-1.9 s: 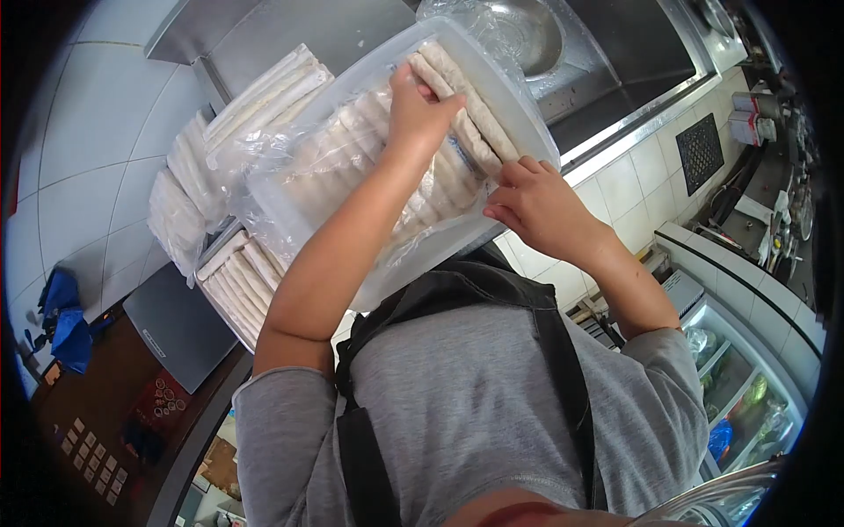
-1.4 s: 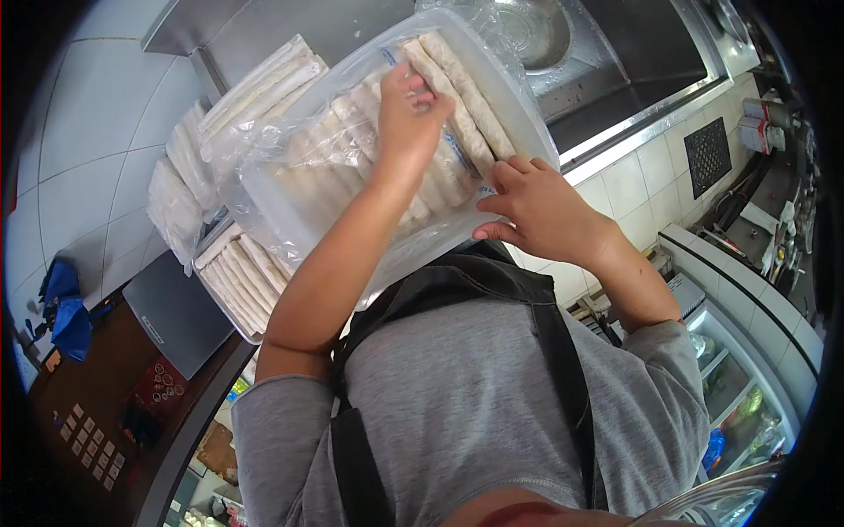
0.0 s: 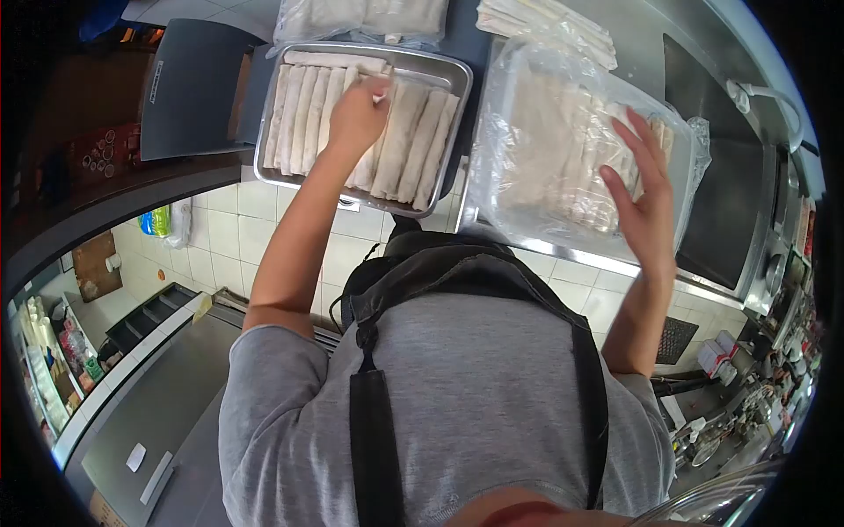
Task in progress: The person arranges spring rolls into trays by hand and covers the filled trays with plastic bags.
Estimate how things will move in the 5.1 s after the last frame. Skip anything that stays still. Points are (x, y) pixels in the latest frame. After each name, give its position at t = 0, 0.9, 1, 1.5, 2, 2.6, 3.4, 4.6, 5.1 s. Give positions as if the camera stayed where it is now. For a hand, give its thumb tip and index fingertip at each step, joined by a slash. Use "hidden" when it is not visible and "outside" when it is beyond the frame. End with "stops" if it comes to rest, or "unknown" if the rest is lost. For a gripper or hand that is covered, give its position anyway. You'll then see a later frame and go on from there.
pair of spring rolls: (402, 138) (382, 129) (380, 130) (376, 129) (364, 113) (596, 150) (640, 178) (635, 174) (617, 165)
left hand: (396, 104)/(395, 89) (382, 135)/(369, 112) (382, 138)/(369, 113) (383, 128)/(371, 109) (368, 138)/(360, 113) (547, 232)/(559, 148) (644, 211)/(637, 196) (599, 216)/(617, 189) (296, 117)/(296, 106)
right hand: (601, 169)/(611, 123) (388, 139)/(415, 115) (383, 137)/(411, 115) (374, 120)/(394, 112) (354, 111)/(365, 109) (658, 141)/(635, 102) (675, 172)/(678, 151) (631, 166)/(635, 135) (560, 161)/(548, 137)

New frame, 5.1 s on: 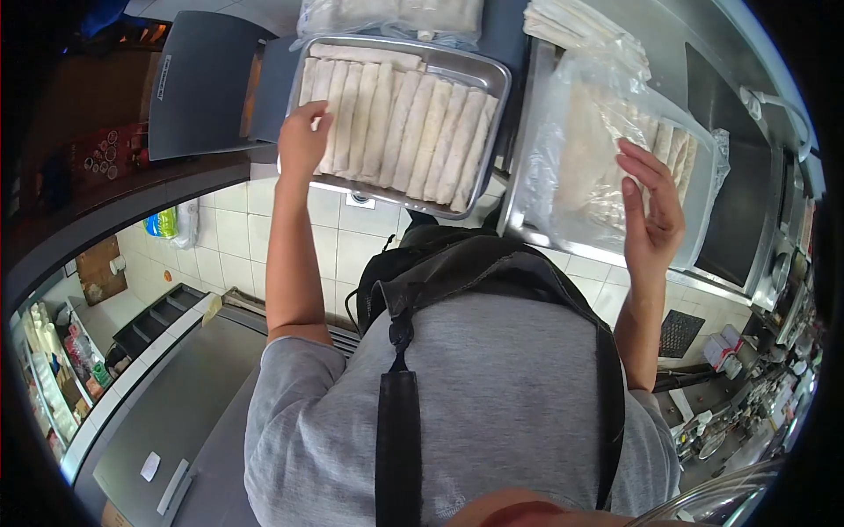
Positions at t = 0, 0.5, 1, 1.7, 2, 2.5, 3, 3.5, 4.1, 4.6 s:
bunch of three spring rolls: (365, 121) (366, 120) (356, 117) (362, 118) (362, 118) (353, 134) (338, 174) (423, 144) (649, 202) (645, 173)
left hand: (330, 113)/(329, 102) (356, 80)/(356, 62) (369, 81)/(364, 60) (377, 96)/(384, 69) (382, 96)/(389, 73) (353, 119)/(356, 100) (316, 178)/(324, 153) (450, 63)/(457, 38) (684, 158)/(669, 153) (679, 145)/(666, 115)
right hand: (622, 178)/(614, 155) (385, 90)/(396, 67) (375, 80)/(383, 61) (379, 84)/(383, 59) (387, 88)/(392, 62) (370, 75)/(354, 84) (329, 143)/(316, 169) (496, 174)/(403, 161) (683, 240)/(648, 209) (664, 208)/(639, 189)

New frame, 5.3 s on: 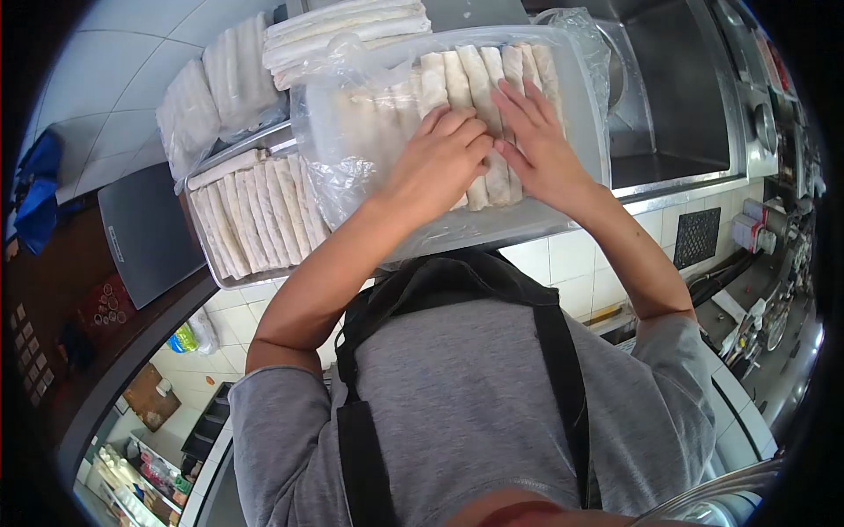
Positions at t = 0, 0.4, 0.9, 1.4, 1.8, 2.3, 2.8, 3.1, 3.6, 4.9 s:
pair of spring rolls: hidden hidden hidden hidden hidden hidden hidden (212, 237) (219, 232) (240, 231)
left hand: (478, 167)/(483, 143) (464, 176)/(469, 147) (453, 189)/(460, 151) (462, 188)/(468, 149) (446, 164)/(444, 137) (385, 147)/(368, 85) (283, 206)/(258, 179) (228, 234)/(205, 229) (230, 213)/(207, 214) (172, 218)/(193, 158)
right hand: (500, 146)/(495, 95) (468, 169)/(465, 102) (469, 196)/(468, 112) (479, 138)/(461, 86) (456, 137)/(439, 87) (418, 162)/(402, 107) (387, 184)/(356, 130) (278, 257)/(245, 238) (303, 248)/(281, 243) (305, 316)/(288, 225)

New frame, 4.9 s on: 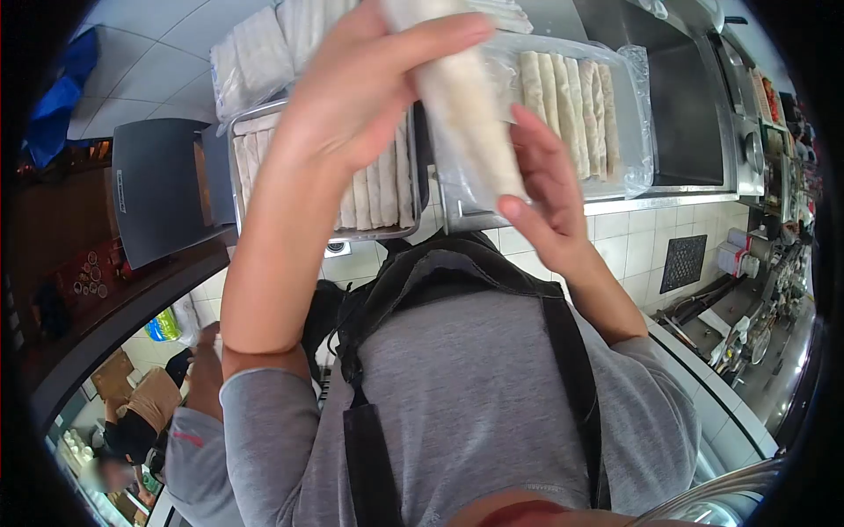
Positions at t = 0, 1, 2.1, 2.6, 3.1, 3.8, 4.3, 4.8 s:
pair of spring rolls: (462, 99) (509, 124) (509, 122) (513, 112) stops
left hand: (475, 32)/(456, 16) (512, 114)/(487, 77) (493, 117)/(471, 82) (317, 181)/(309, 161) (406, 136)/(396, 110) (406, 131)/(401, 108) (399, 146)/(406, 132) (383, 172)/(403, 150)
right hand: (496, 202)/(512, 110) (517, 85)/(504, 71) (497, 92)/(486, 77) (502, 150)/(495, 134) (494, 154)/(488, 143) (500, 164)/(490, 153) (503, 165)/(492, 156) (459, 195)/(469, 148)

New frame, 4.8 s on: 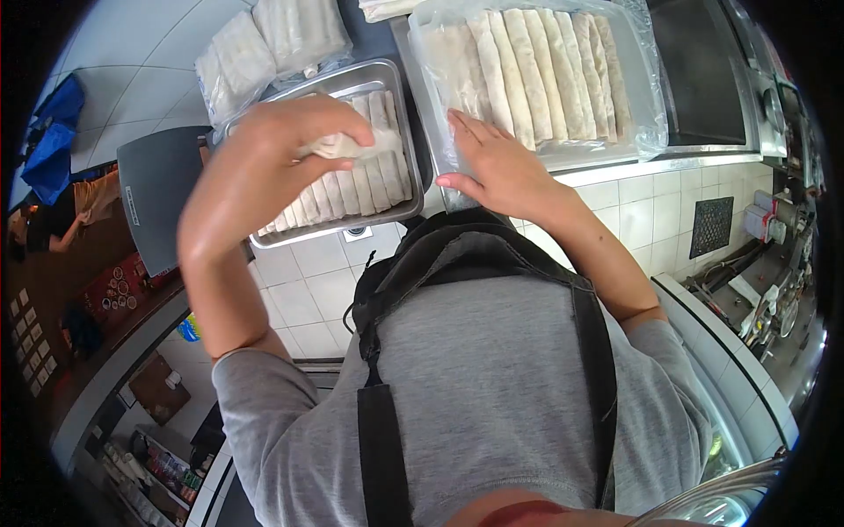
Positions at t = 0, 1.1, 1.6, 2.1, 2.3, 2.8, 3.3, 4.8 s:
pair of spring rolls: (353, 142) (470, 91) (465, 89) (463, 89) (467, 89) (471, 87) (476, 105) (476, 105)
left hand: (345, 164)/(360, 138) (462, 36)/(473, 10) (458, 100)/(454, 87) (452, 138)/(445, 120) (449, 136)/(444, 122) (448, 135)/(447, 119) (334, 123)/(332, 106) (376, 130)/(379, 106)
right hand: (446, 173)/(454, 121) (497, 128)/(496, 92) (494, 155)/(475, 125) (475, 142)/(463, 118) (476, 128)/(463, 112) (487, 128)/(472, 114) (515, 128)/(504, 100) (515, 127)/(503, 112)

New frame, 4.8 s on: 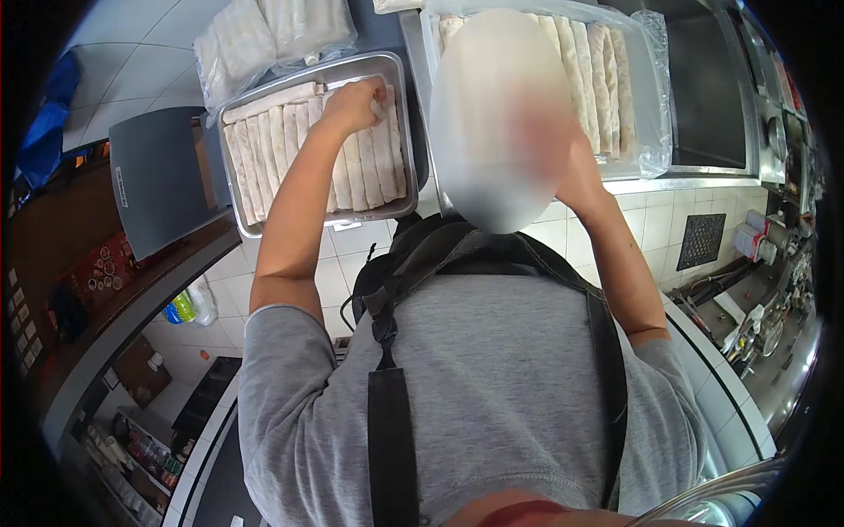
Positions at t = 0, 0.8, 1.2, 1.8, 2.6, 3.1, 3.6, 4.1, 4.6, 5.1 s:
single spring roll: (381, 142) (378, 158) (346, 143) (516, 98) (473, 107) (466, 91) stops
left hand: (375, 124)/(379, 100) (364, 149)/(374, 133) (330, 167)/(337, 137) (525, 165)/(532, 136) (480, 165)/(470, 148) (488, 140)/(491, 119) (474, 139)/(469, 120) (481, 148)/(478, 135) (508, 144)/(490, 126) (522, 144)/(488, 135)
right hand: (521, 138)/(510, 121) (475, 126)/(465, 112) (476, 109)/(463, 99) (497, 32)/(456, 16) (474, 57)/(453, 59) (496, 89)/(474, 93) (497, 101)/(469, 98) (484, 81)/(461, 73) (499, 81)/(471, 72) (494, 113)/(468, 105)

